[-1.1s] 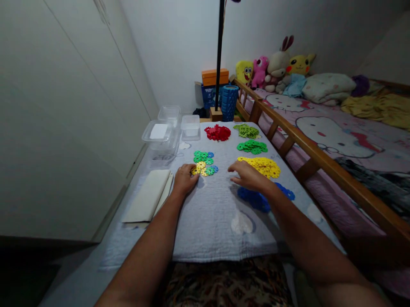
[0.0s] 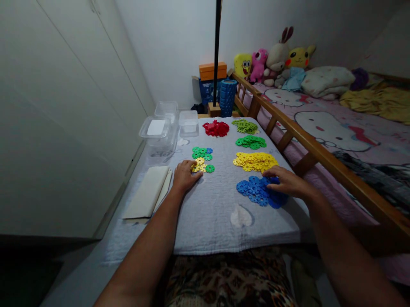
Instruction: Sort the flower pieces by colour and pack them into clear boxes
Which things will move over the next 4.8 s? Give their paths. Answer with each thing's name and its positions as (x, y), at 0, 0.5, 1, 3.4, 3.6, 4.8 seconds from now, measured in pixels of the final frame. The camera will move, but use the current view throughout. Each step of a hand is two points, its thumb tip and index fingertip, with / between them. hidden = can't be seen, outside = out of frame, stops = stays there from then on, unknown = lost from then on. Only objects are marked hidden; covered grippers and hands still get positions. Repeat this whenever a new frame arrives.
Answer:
blue flower piece: (209, 150) (209, 150) (209, 150) hidden (212, 151) (266, 182)
right hand: (268, 185)/(261, 178) (256, 184)/(252, 176) (209, 172)/(209, 167) unknown

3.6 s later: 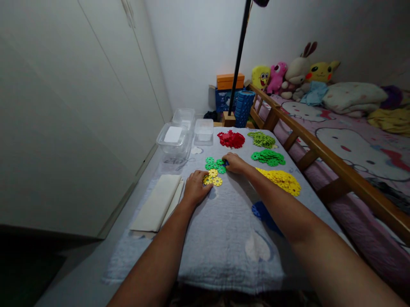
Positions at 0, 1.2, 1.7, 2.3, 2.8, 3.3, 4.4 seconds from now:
blue flower piece: (225, 163) (289, 208) hidden hidden hidden hidden hidden
small bunch of green flower pieces: (220, 169) (220, 169) (220, 169) (224, 168) (244, 159) hidden hidden
green flower piece: (219, 162) (219, 162) (219, 162) (219, 162) (219, 162) (219, 162) (240, 161)
right hand: (227, 166)/(222, 162) (287, 215)/(278, 207) (243, 185)/(238, 180) (225, 177)/(222, 170) (245, 163)/(241, 157) unknown

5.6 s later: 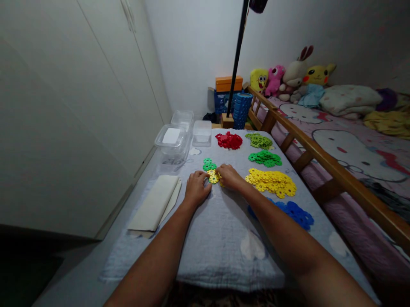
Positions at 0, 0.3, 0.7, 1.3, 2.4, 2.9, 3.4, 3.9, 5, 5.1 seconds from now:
small bunch of yellow flower pieces: (218, 176) (223, 175) (254, 169) hidden hidden hidden hidden hidden hidden hidden
yellow flower piece: (225, 183) (225, 183) (225, 183) (225, 183) (279, 172) hidden hidden hidden hidden hidden
yellow flower piece: (213, 179) (213, 179) (213, 179) (213, 179) (213, 179) (213, 179) (214, 180) (227, 180) hidden hidden
right hand: (220, 177)/(216, 175) (224, 179)/(220, 174) (251, 171)/(248, 164) (242, 180)/(239, 173) (274, 175)/(272, 169) (252, 173)/(250, 167) (218, 189)/(213, 182) (229, 183)/(226, 178) (218, 189)/(213, 179) (214, 191)/(209, 183)

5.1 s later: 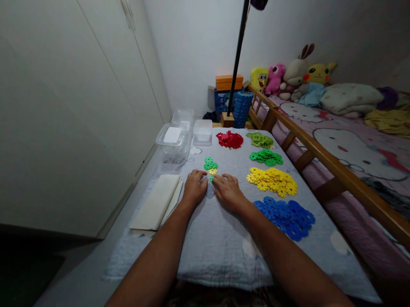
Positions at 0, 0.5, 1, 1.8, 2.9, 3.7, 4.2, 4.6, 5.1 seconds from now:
green flower piece: (211, 179) (211, 178) (217, 187) (268, 151) hidden hidden hidden hidden hidden
green flower pieces: (209, 166) (209, 166) (209, 166) (209, 166) (208, 166) (235, 156) (273, 152) hidden hidden
left hand: (206, 179)/(208, 175) (205, 179)/(207, 174) (205, 179)/(207, 174) (205, 179)/(207, 175) (203, 178)/(203, 168) (204, 178)/(203, 170) stops
right hand: (216, 190)/(211, 182) (214, 190)/(210, 183) (218, 191)/(214, 184) (269, 151)/(267, 149) (207, 166)/(204, 162) (236, 155)/(237, 155) (270, 148)/(272, 148) (272, 151)/(272, 151) (228, 165)/(225, 163)

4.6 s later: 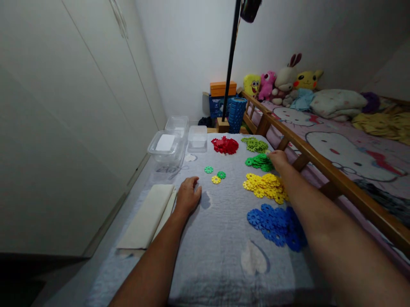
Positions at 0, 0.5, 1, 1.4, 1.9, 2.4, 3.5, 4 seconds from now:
green flower piece: (222, 175) (222, 175) (230, 168) (252, 156) hidden hidden hidden hidden
green flower piece: (209, 170) (209, 170) (209, 170) (209, 170) (209, 170) (205, 170) (259, 159) hidden
right hand: (267, 156)/(267, 156) (224, 172)/(221, 170) (233, 166)/(230, 166) (255, 155)/(252, 155) (252, 154)/(249, 154) (211, 171)/(211, 167) (260, 159)/(258, 158) (240, 159)/(237, 159)

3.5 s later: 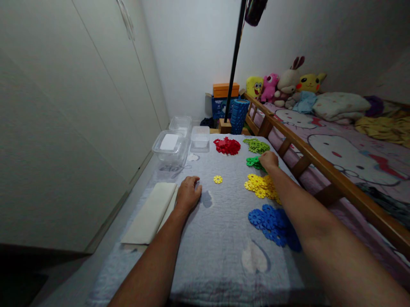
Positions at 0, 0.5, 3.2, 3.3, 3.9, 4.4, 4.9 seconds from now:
right hand: (262, 160)/(260, 159) (242, 159)/(239, 160) (251, 153)/(253, 148) unknown

